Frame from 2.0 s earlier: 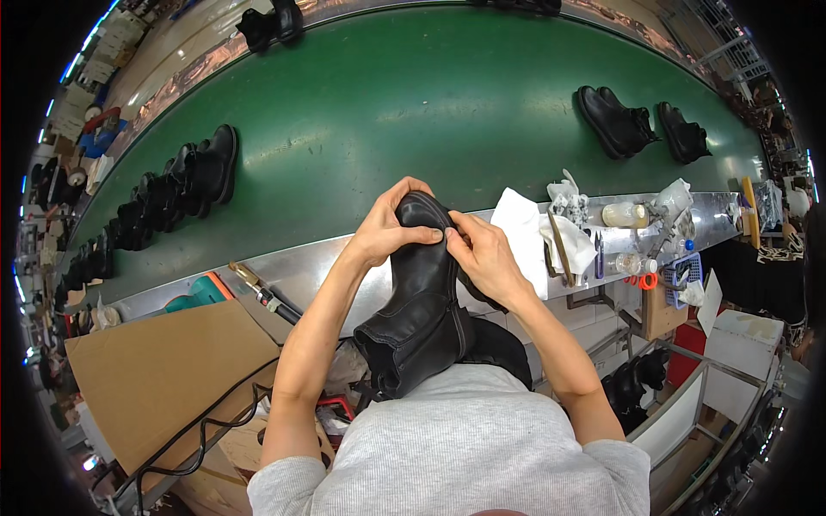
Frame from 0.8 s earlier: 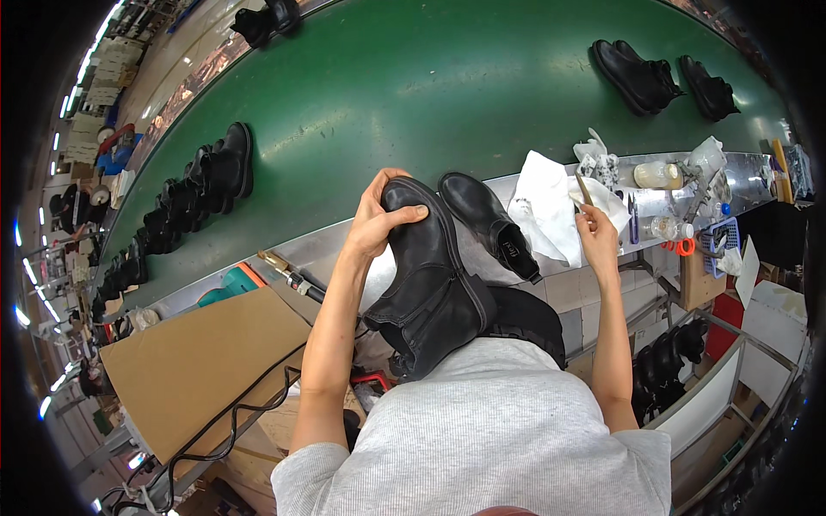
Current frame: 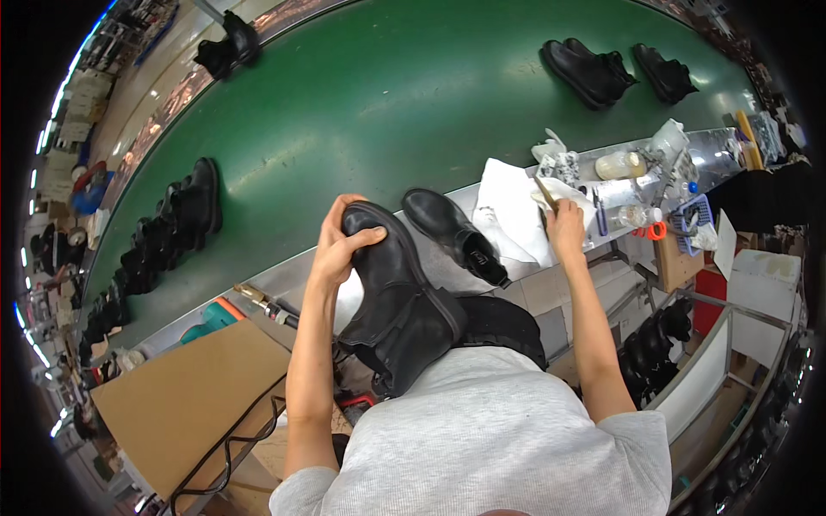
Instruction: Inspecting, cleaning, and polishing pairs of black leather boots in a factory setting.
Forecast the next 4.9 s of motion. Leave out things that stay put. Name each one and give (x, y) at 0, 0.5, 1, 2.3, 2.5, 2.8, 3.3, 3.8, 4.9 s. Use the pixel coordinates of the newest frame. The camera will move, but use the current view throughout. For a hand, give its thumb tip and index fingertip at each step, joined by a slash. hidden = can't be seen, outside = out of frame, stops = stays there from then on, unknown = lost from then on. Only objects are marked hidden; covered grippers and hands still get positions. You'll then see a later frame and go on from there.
black leather ankle boot: (398, 303) (404, 291) (402, 288) (379, 237) (381, 234) (377, 237) (362, 294) (381, 303) (376, 289)
flat wooden stick: (550, 200) (552, 200) (525, 200) (548, 232) stops
white wiping cloth: (508, 209) (508, 209) (508, 209) (508, 209) (508, 209) (508, 209) (508, 209) (508, 209) (532, 199)
left hand: (386, 234)/(373, 201) (395, 224)/(382, 191) (396, 223)/(383, 187) (308, 216)/(278, 214) (312, 211)/(279, 206) (318, 206)/(283, 199) (325, 238)/(304, 220) (356, 246)/(331, 226) (363, 239)/(336, 218)
right hand: (551, 214)/(560, 208) (550, 212)/(561, 208) (526, 218)/(536, 211) (440, 240)/(457, 189) (439, 240)/(459, 193) (436, 254)/(458, 215) (562, 221)/(564, 215) (562, 213)/(573, 210) (558, 181)/(563, 182)

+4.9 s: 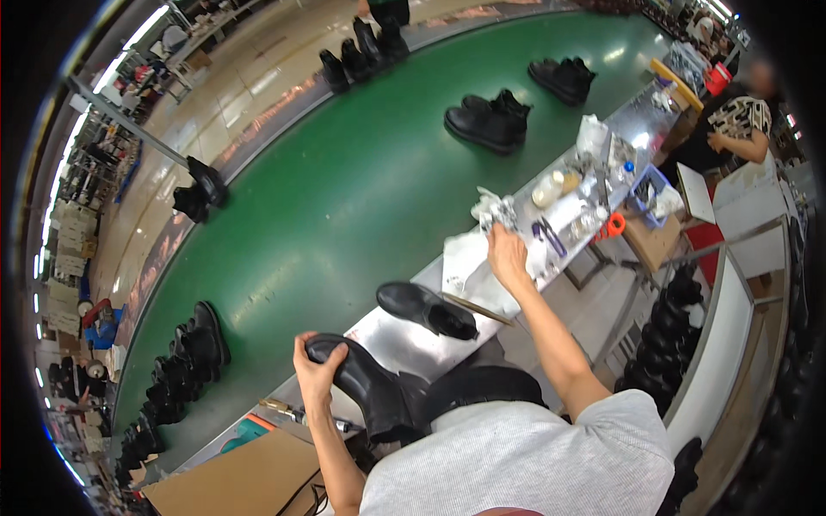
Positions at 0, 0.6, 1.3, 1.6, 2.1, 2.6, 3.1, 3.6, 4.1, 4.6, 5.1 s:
black leather ankle boot: (369, 384) (378, 379) (396, 364) (410, 364) (404, 395) (395, 397) (394, 389) (391, 388) (388, 388) stops
white wiping cloth: (467, 264) (468, 234) (599, 277) (591, 256) (576, 271) (501, 324) (413, 414) (400, 418) (397, 420) stops
small clear plastic bottle: (587, 223) (587, 223) (587, 223) (586, 228) (609, 203) (545, 255) stops
left hand: (345, 348)/(319, 338) (357, 337)/(333, 324) (370, 323)/(347, 306) (382, 326)/(359, 305) (356, 368)/(345, 359) (365, 424)/(359, 426) (392, 429)/(374, 419) (387, 429)/(375, 419) stops
right hand: (489, 237)/(495, 235) (505, 214)/(505, 210) (607, 236)/(600, 243) (594, 224)/(596, 216) (593, 242)/(600, 222) (506, 281)/(495, 270) (387, 422)/(379, 412) (376, 418)/(373, 413) (375, 418)/(373, 416) stops

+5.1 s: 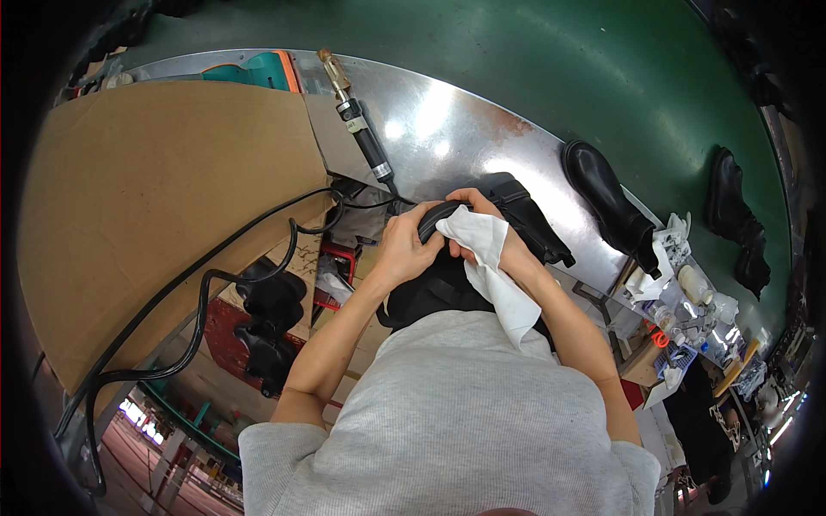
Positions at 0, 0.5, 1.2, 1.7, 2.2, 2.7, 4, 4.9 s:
right hand: (451, 218)/(446, 206) (453, 217)/(447, 205) (452, 216)/(448, 207) (454, 213)/(449, 204) (459, 215)/(452, 202) (461, 208)/(452, 201) (460, 207)/(450, 201) (466, 200)/(450, 195)

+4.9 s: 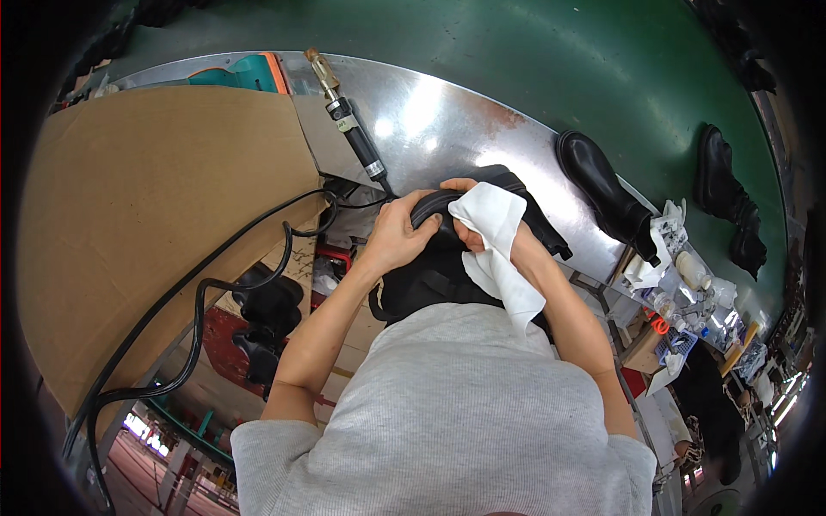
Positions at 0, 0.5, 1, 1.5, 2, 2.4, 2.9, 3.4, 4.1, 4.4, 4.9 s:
right hand: (461, 195)/(444, 190) (457, 197)/(445, 190) (454, 198)/(445, 193) (450, 200)/(443, 194) stops

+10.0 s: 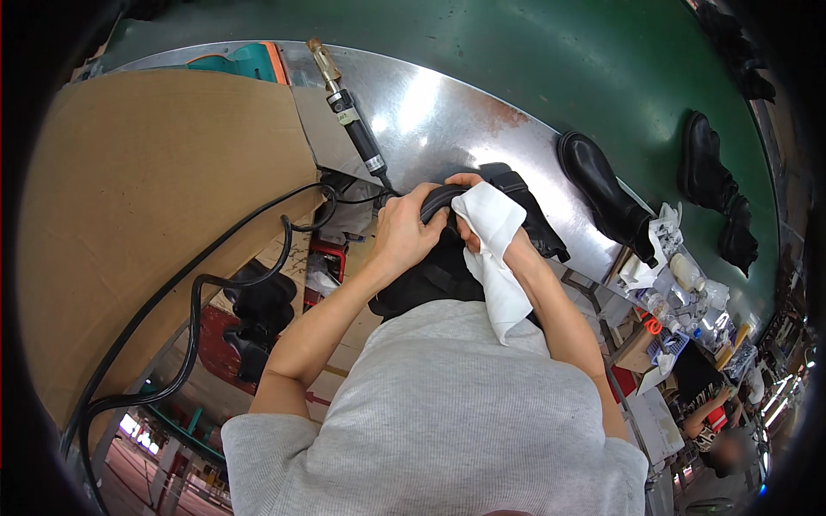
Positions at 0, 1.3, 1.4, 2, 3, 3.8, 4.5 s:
black leather ankle boot: (508, 191) (523, 199) (520, 199) (537, 212) (528, 205) stops
white wiping cloth: (496, 246) (614, 324) (615, 323) (534, 314) (520, 273) (517, 261) (517, 261)
small clear plastic bottle: (656, 303) (661, 319) (660, 311) (664, 301) stops
left hand: (442, 212)/(438, 192) (497, 233)/(478, 211) (496, 234)/(477, 212) (482, 237)/(476, 226) (472, 239)/(468, 212) (466, 234)/(463, 209) (467, 230)/(464, 209)
right hand: (460, 193)/(448, 184) (644, 320)/(656, 319) (649, 319)/(660, 318) (500, 252)/(499, 239) (482, 226)/(488, 232) (486, 210)/(488, 222) (488, 211)/(491, 224)

